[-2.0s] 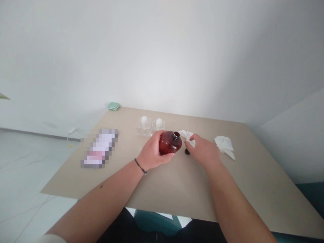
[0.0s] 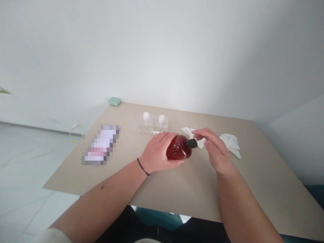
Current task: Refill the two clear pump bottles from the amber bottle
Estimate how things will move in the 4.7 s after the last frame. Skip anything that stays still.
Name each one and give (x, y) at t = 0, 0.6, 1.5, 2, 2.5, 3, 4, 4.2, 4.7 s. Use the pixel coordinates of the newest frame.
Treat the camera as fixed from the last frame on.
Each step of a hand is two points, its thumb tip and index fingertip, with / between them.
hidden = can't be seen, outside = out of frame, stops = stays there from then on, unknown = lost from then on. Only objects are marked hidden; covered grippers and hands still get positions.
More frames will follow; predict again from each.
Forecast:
right hand: (205, 141)/(191, 134) (192, 141)/(185, 136) (190, 143)/(186, 136) (191, 143)/(187, 135) (193, 140)/(185, 133) (192, 140)/(184, 135) (188, 144)/(180, 137) (188, 143)/(182, 138) (189, 139)/(183, 135)

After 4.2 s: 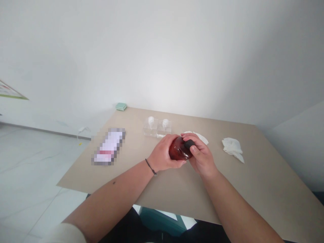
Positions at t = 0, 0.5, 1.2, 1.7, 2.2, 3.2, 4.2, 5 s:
amber bottle: (180, 148) (183, 148) (199, 138) (182, 127) stops
black screw cap: (189, 144) (191, 142) (215, 123) (190, 115) (187, 115) stops
left hand: (185, 162)/(181, 139) (191, 160)/(183, 138) (185, 159)/(183, 142) (185, 167)/(184, 168) (184, 166)/(183, 168) (186, 169)/(184, 171) (112, 163)/(106, 148) (112, 164)/(108, 150)
right hand: (191, 145)/(184, 141) (192, 142)/(186, 138) (210, 122)/(211, 120) (185, 115)/(188, 111) (182, 116)/(185, 113) (197, 144)/(195, 142) (193, 144)/(191, 143) (193, 144)/(192, 143)

